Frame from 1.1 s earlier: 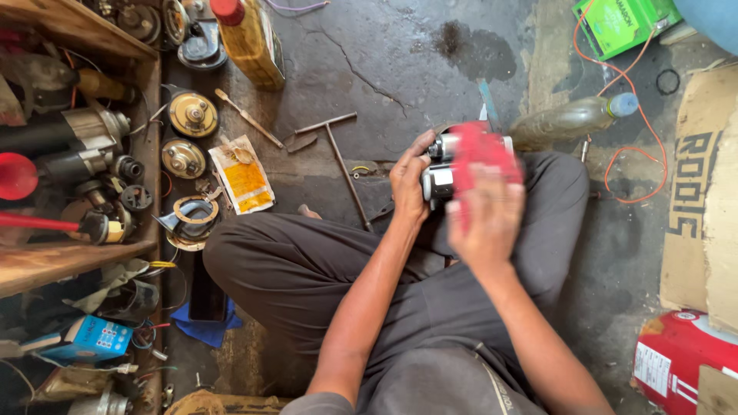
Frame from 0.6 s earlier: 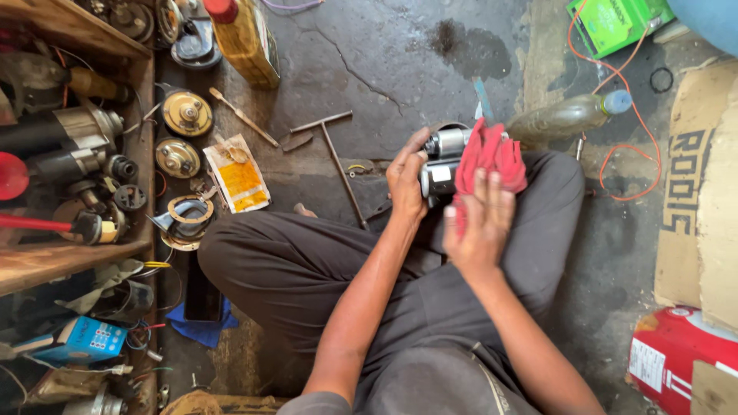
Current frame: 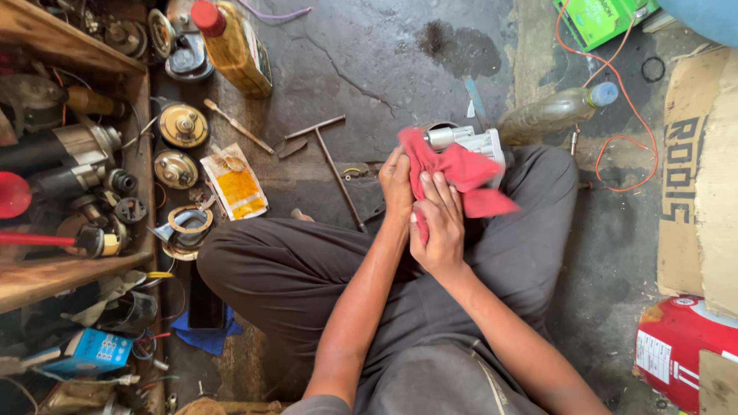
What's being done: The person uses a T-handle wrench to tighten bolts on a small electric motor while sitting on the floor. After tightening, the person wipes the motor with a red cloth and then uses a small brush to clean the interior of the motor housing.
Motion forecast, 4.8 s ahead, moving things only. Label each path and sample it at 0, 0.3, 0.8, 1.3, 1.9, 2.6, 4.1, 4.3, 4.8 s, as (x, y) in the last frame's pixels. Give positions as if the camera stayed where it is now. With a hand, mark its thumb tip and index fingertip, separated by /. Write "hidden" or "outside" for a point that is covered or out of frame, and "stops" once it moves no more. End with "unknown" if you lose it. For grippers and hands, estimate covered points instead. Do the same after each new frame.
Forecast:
red cloth: (454, 173) (485, 154) (455, 181) (482, 160) (457, 292) stops
black and silver starter motor: (467, 148) (451, 161) (457, 154) (451, 167) (460, 166) stops
blue hacksaw blade piece: (476, 101) (476, 101) (476, 101) (476, 101) (476, 101) hidden (521, 195) stops
left hand: (411, 150)/(416, 129) (413, 152)/(418, 128) (419, 159)/(411, 128) (423, 166)/(414, 136) (428, 163)/(417, 135) (427, 152)/(417, 122) (422, 168)/(413, 141) unknown
right hand: (416, 209)/(422, 197) (470, 188)/(480, 181) (453, 196)/(458, 186) (480, 184)/(493, 162) (471, 235)/(465, 235) (442, 118)/(446, 95) (513, 189)/(517, 177) (514, 180)/(520, 174) (514, 184)/(520, 182)

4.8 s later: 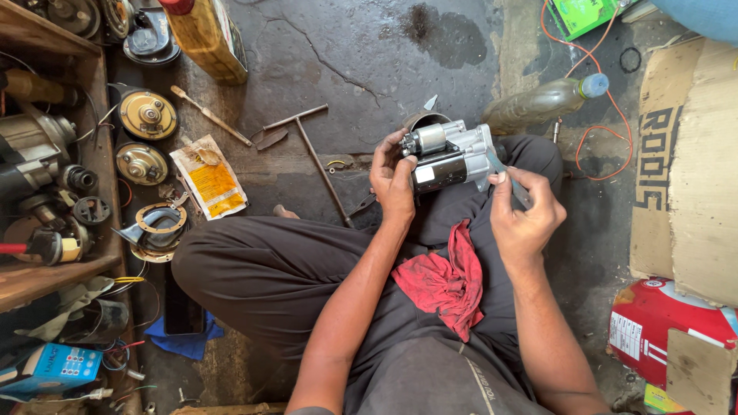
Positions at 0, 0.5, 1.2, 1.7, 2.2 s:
blue hacksaw blade piece: (509, 181) (513, 194) (508, 187) (501, 195) (498, 193)
right hand: (502, 175)/(508, 174) (499, 176)/(506, 169) (496, 168)/(502, 160) (497, 170)/(501, 159) (490, 171)/(494, 163)

